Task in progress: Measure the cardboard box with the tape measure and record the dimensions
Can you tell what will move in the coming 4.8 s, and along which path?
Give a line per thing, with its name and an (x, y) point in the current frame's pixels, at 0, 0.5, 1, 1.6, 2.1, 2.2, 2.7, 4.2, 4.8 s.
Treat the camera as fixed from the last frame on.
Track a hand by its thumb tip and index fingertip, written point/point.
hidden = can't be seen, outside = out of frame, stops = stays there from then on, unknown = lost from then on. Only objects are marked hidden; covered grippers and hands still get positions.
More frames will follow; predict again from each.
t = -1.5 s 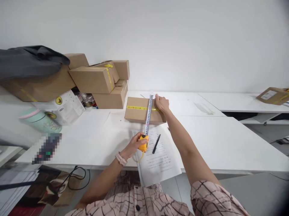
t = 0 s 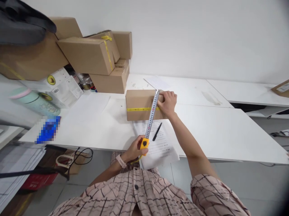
yellow tape measure: (144, 146) (145, 146) (141, 142) (118, 129) stops
black pen: (157, 132) (157, 132) (155, 135) (154, 131) (144, 122) (143, 122) (146, 121) stops
left hand: (149, 150)/(147, 140) (150, 152)/(149, 142) (146, 147)/(139, 130) (133, 135)/(133, 127) (142, 145)/(141, 134) stops
right hand: (156, 99)/(159, 96) (170, 91)/(166, 92) (152, 124)/(154, 126) (157, 128)/(154, 126) (142, 117)/(138, 122) (140, 118)/(137, 123) (138, 123)/(139, 124) (138, 124)/(141, 126) (139, 124)/(141, 126)

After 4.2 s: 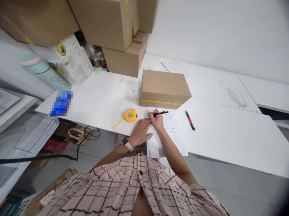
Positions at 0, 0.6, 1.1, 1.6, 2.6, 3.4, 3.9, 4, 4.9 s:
yellow tape measure: (131, 115) (131, 115) (131, 115) (131, 115) (131, 115) (152, 123) (136, 76) (130, 71) (135, 77)
black pen: (159, 113) (160, 113) (161, 113) (160, 112) (164, 113) (169, 122) stops
left hand: (152, 134)/(152, 123) (152, 134)/(151, 124) (152, 134)/(152, 124) (152, 134)/(151, 123) (151, 133)/(152, 125) (157, 131)/(155, 115) (140, 73)/(136, 68) (133, 65)/(129, 63) (141, 71)/(137, 72)
right hand: (150, 113)/(152, 116) (151, 113)/(153, 116) (151, 113)/(154, 116) (152, 113)/(154, 116) (155, 112)/(157, 115) (162, 116)/(155, 118) (200, 77)/(201, 79) (196, 78)/(197, 78) (184, 81)/(182, 87)

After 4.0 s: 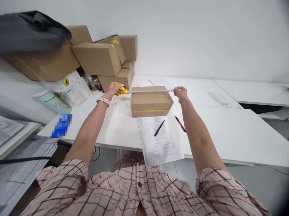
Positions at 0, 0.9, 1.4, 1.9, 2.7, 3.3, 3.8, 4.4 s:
yellow tape measure: (121, 90) (126, 94) (127, 94) (155, 121) (156, 118) (131, 100) (149, 120) (150, 127)
cardboard box with yellow tape: (151, 101) (151, 101) (151, 101) (151, 101) (151, 101) (151, 100) (150, 97) (149, 94)
left hand: (122, 86)/(119, 84) (129, 88)/(127, 90) (131, 92)/(130, 92) (157, 113)/(159, 118) (159, 111)/(158, 114) (134, 93)/(131, 95) (153, 118)/(151, 115) (154, 126)/(152, 122)
right hand: (175, 88)/(176, 88) (167, 91)/(167, 96) (169, 90)/(169, 95) (155, 82)/(152, 84) (159, 81)/(158, 81) (164, 84)/(165, 91) unknown

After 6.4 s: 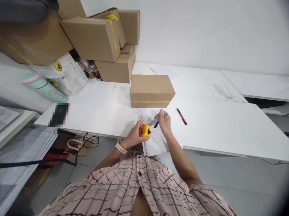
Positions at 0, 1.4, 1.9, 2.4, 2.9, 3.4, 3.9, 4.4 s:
yellow tape measure: (144, 131) (123, 117) stops
black pen: (158, 123) (153, 115) (151, 115) (152, 113) stops
left hand: (148, 138)/(144, 120) (146, 132)/(146, 123) (144, 130)/(144, 122) stops
right hand: (163, 109)/(157, 119) (147, 111)/(144, 115) (142, 112)/(144, 115) (143, 113)/(146, 117) stops

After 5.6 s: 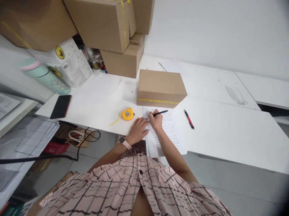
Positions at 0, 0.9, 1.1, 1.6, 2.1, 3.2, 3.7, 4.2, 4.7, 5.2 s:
yellow tape measure: (128, 114) (132, 115) (148, 122) (132, 77) (128, 76) (154, 127) (168, 112) (168, 114) (141, 101) (152, 101)
cardboard box with yellow tape: (161, 89) (161, 89) (161, 89) (161, 89) (161, 89) (161, 89) (161, 89) (161, 89) (166, 94) (168, 96)
black pen: (159, 113) (164, 125) (168, 123) stops
left hand: (148, 130)/(149, 123) (136, 119)/(133, 107) (151, 128)/(149, 112) (136, 75)/(134, 70) (132, 70)/(129, 68) (164, 123)/(163, 120) (177, 101)/(176, 108) (175, 105)/(169, 107) (146, 94)/(141, 95) (160, 95)/(150, 92)
right hand: (151, 112)/(153, 116) (168, 117)/(164, 114) (156, 115)/(151, 118) (193, 74)/(194, 78) (179, 81)/(178, 84) (170, 70)/(169, 75) (165, 68)/(163, 76) (177, 59)/(169, 66) (189, 81)/(181, 82) (183, 76)/(181, 76)

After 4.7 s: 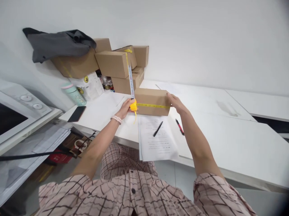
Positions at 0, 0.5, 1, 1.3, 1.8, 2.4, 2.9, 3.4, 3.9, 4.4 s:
yellow tape measure: (133, 106) (137, 103) (158, 134) (160, 136) (159, 136) (131, 116) (132, 111) (136, 137) (142, 135) (149, 94)
black pen: (158, 129) (158, 129) (158, 129) (158, 129) (158, 129) (158, 129) (158, 129) (158, 129) (161, 132) (164, 135)
left hand: (135, 100)/(134, 102) (141, 98)/(137, 98) (162, 128)/(160, 129) (165, 129)/(162, 130) (164, 131)/(162, 130) (133, 112)/(130, 111) (136, 109)/(134, 107) (139, 144)/(140, 136) (145, 142)/(145, 124) (151, 96)/(151, 90)
right hand: (168, 93)/(165, 95) (164, 90)/(165, 91) (165, 92)/(160, 86) (164, 92)/(158, 88) (164, 92)/(158, 88) (166, 95)/(171, 91) (166, 95)/(172, 89) (180, 101)/(174, 98) (160, 126)/(156, 127) (161, 129)/(164, 126)

